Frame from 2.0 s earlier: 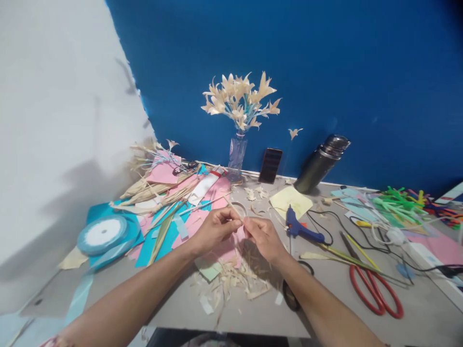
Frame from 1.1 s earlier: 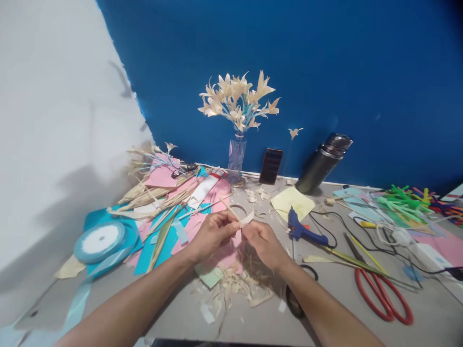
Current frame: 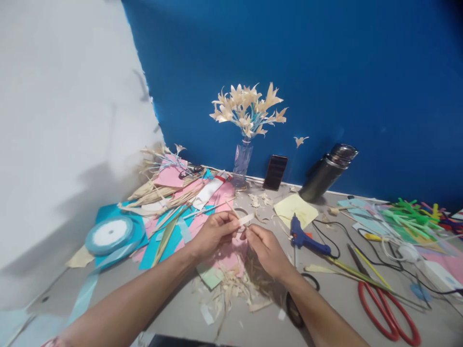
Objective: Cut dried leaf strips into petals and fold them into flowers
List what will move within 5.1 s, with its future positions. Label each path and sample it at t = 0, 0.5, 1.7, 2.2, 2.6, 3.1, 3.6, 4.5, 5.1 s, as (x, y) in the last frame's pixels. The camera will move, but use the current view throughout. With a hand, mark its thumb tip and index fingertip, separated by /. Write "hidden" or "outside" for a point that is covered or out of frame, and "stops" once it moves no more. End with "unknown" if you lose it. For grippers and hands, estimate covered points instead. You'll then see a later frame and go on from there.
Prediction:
pale dried leaf strip: (245, 220) (246, 231) (240, 238) (245, 241) (248, 230) (251, 216) (245, 230) (250, 223) (236, 223)
thin wooden stick: (240, 221) (240, 219) (245, 215) (258, 226) (251, 222) (240, 217) (239, 218) (241, 217) (300, 215)
left hand: (243, 223)/(235, 230) (249, 232)/(243, 238) (233, 212)/(231, 210) (237, 240)/(232, 240) unknown
right hand: (246, 228)/(245, 243) (249, 228)/(255, 251) (247, 247)/(254, 254) (255, 248)/(259, 246) unknown

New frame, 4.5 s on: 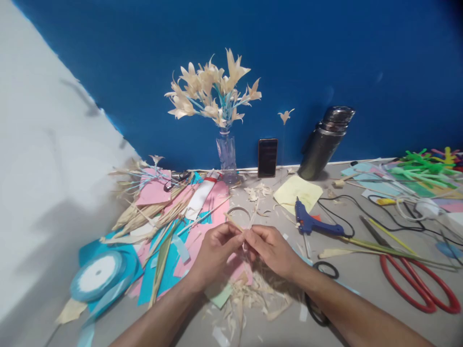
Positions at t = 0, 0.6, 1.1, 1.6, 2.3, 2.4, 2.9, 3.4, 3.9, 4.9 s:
pale dried leaf strip: (247, 228) (232, 233) (248, 230) (253, 232) (245, 239) (246, 239) (247, 223) (250, 231) (246, 238) (240, 231)
thin wooden stick: (236, 225) (301, 209) (246, 237) (263, 218) (254, 229) (253, 231) (246, 239) (258, 229) (255, 231) (248, 234)
left hand: (249, 235)/(244, 242) (237, 230)/(230, 238) (243, 237)/(240, 241) (246, 240)/(238, 247) (246, 241)/(242, 244) (247, 242)/(242, 244) (239, 236)/(233, 244) (245, 240)/(239, 247) (245, 240)/(243, 243) (237, 235)/(234, 244)
right hand: (245, 230)/(251, 254) (291, 198)/(301, 223) (243, 244)/(254, 258) (264, 219)/(271, 243) (245, 237)/(255, 261) (245, 237)/(252, 262) (253, 229)/(245, 248) (263, 220)/(265, 242) (244, 238)/(251, 256) (257, 224)/(251, 245)

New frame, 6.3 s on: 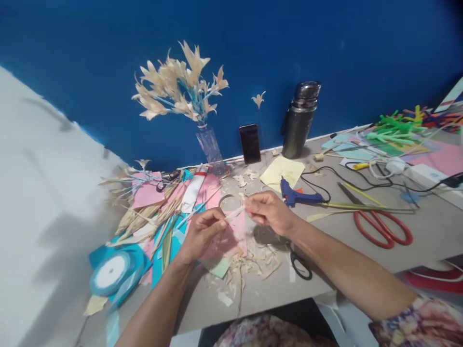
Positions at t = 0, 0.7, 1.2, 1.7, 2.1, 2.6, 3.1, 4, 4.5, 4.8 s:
pale dried leaf strip: (235, 212) (230, 220) (228, 204) (229, 206) (247, 212) (241, 207) (239, 210) (214, 214) (245, 227) (213, 218)
thin wooden stick: (246, 200) (288, 163) (320, 136) (323, 154) (308, 163) stops
black-handled scissors: (293, 253) (293, 253) (293, 253) (293, 253) (293, 253) (293, 253) (293, 253) (288, 249) (255, 214) (259, 207)
left hand: (229, 222)/(224, 230) (232, 224)/(231, 229) (224, 215)/(222, 227) (229, 214)/(223, 222) (244, 220)/(238, 227) (203, 216)/(206, 220) (237, 215)/(235, 217) (211, 224)/(213, 233) (237, 232)/(239, 235) (205, 221)/(208, 227)
right hand: (245, 203)/(254, 217) (231, 217)/(246, 236) (314, 131)/(309, 134) (321, 123)/(322, 123) (250, 221)/(242, 212) (249, 219)/(251, 231) (248, 232)/(241, 235) (302, 238)/(300, 241) (259, 212)/(257, 210) (255, 218)/(250, 214)

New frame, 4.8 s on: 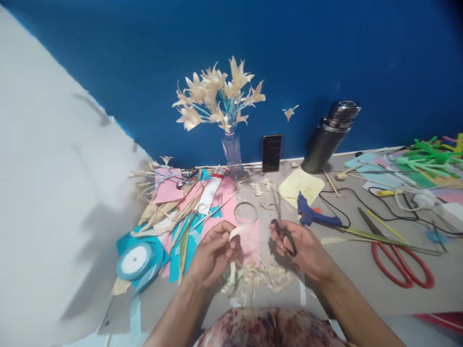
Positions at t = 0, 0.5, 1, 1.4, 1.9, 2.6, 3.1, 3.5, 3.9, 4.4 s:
pale dried leaf strip: (238, 232) (236, 225) (239, 237) (238, 227) (238, 228) (239, 233) (234, 242) (239, 248) (241, 257) (239, 261)
black-handled scissors: (280, 226) (259, 255) (253, 253) (251, 256) (252, 257) (255, 258) (261, 262) (284, 276) (288, 279) (289, 282)
left hand: (231, 235)/(232, 240) (230, 232)/(230, 227) (241, 239)/(238, 241) (241, 236)/(237, 238) (242, 236)/(238, 239) (241, 236)/(239, 241) (239, 240)/(236, 244) (245, 249)/(239, 251) (249, 258)/(240, 259) (246, 264)/(239, 262)
right hand: (278, 238)/(270, 230) (255, 275)/(254, 274) (251, 274)/(260, 273) (246, 280)/(251, 281) (247, 272)/(256, 283) (259, 270)/(253, 286) (270, 270)/(263, 290) (295, 299)/(292, 303) (293, 303)/(302, 304) (294, 309)/(308, 308)

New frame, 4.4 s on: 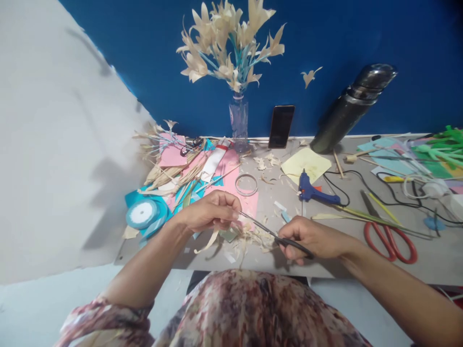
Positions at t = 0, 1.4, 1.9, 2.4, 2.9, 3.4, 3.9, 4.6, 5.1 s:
pale dried leaf strip: (234, 217) (246, 193) (235, 204) (230, 193) (242, 194) (245, 179) (245, 181) (241, 183) (262, 195)
black-handled scissors: (279, 240) hidden (256, 225) (260, 220) (265, 217) (263, 210) (259, 218) (257, 223) (292, 196)
left hand: (241, 219)/(234, 218) (241, 198)/(238, 191) (238, 201)/(232, 193) (234, 189)/(235, 197) (251, 196)/(244, 201) (250, 182)/(242, 185) (251, 186)/(243, 191) (244, 184)/(239, 189) (260, 194)/(252, 195)

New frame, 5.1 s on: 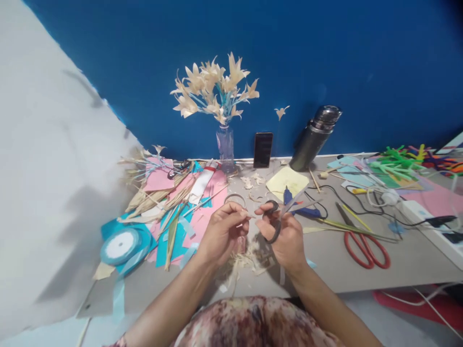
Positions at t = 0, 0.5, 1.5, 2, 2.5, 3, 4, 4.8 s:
pale dried leaf strip: (251, 215) (252, 223) (239, 205) (238, 207) (241, 211) (251, 229) (253, 227) (235, 213)
black-handled scissors: (278, 214) (276, 216) (248, 236) (248, 236) (263, 226) (276, 213) (278, 219) (252, 232)
left hand: (249, 214)/(242, 215) (248, 219)/(246, 224) (241, 209)/(238, 214) (242, 209)/(238, 215) (245, 213)/(241, 219) (247, 220)/(251, 233) (250, 235)/(251, 232) (240, 217)/(236, 222)
right hand: (255, 220)/(262, 212) (255, 222)/(258, 219) (244, 246)/(246, 259) (240, 244)/(249, 260) (250, 232)/(254, 242) (253, 222)/(256, 221) (257, 220)/(262, 221) (242, 245)/(248, 250)

